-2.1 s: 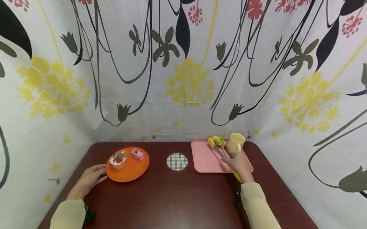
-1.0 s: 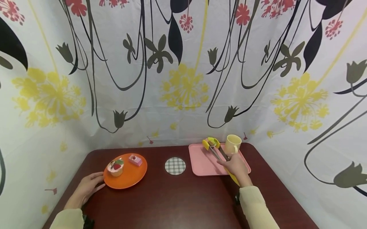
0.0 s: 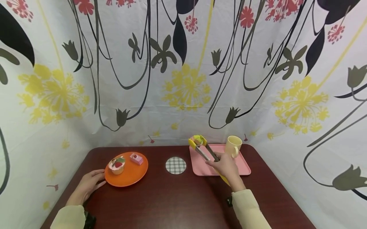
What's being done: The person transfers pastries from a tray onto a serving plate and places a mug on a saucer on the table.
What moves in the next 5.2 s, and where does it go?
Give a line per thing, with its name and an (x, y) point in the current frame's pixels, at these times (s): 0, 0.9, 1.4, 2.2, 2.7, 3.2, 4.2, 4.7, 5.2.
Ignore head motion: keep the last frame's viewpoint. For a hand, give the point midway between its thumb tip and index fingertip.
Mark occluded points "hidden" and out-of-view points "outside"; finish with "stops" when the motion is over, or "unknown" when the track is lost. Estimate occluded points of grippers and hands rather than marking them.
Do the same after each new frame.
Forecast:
yellow-tipped metal tongs: (208, 158) (191, 161) (180, 165) (161, 175) (153, 179) (151, 180) (152, 181) (157, 179) (169, 178)
cupcake with yellow-green topping: (198, 141) (178, 143) (165, 148) (142, 160) (135, 165) stops
right hand: (212, 162) (196, 163) (184, 164) (163, 174) (156, 178) (153, 178) (155, 179) (159, 178) (170, 176)

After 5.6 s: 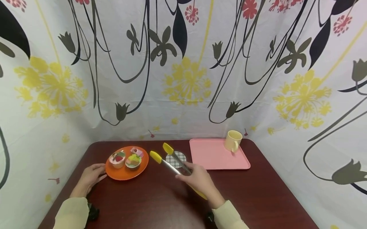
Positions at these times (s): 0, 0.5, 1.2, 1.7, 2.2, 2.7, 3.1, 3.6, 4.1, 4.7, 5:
yellow-tipped metal tongs: (179, 171) (195, 172) (217, 174) (231, 179) (236, 182) (237, 183) (236, 185) (237, 187) (238, 188) (238, 191) (238, 191)
left hand: (108, 165) (107, 165) (107, 165) (107, 164) (108, 165) (108, 165) (108, 164) (106, 163) (100, 162) (125, 140) (141, 134)
right hand: (182, 169) (196, 169) (219, 172) (234, 179) (240, 181) (244, 181) (244, 182) (245, 183) (244, 177) (250, 159) (248, 150)

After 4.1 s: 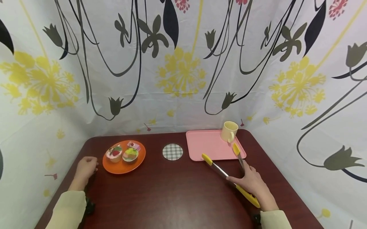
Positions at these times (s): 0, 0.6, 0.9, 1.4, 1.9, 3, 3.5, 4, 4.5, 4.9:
yellow-tipped metal tongs: (233, 178) (219, 177) stops
left hand: (97, 157) (120, 135) (135, 129) (152, 135) (160, 142) (165, 148) (166, 150) stops
right hand: (239, 167) (245, 150) (243, 140) (239, 131) (237, 134) (232, 135) stops

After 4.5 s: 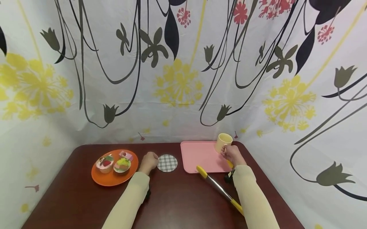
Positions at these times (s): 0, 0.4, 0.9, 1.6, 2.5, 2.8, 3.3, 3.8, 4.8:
pale yellow mug: (224, 142) (223, 143) (223, 143) (219, 142) (211, 138) (207, 138) (198, 138) (188, 139) (169, 152)
right hand: (227, 147) (226, 147) (226, 147) (224, 146) (218, 143) (214, 144) (206, 144) (196, 146) (178, 158)

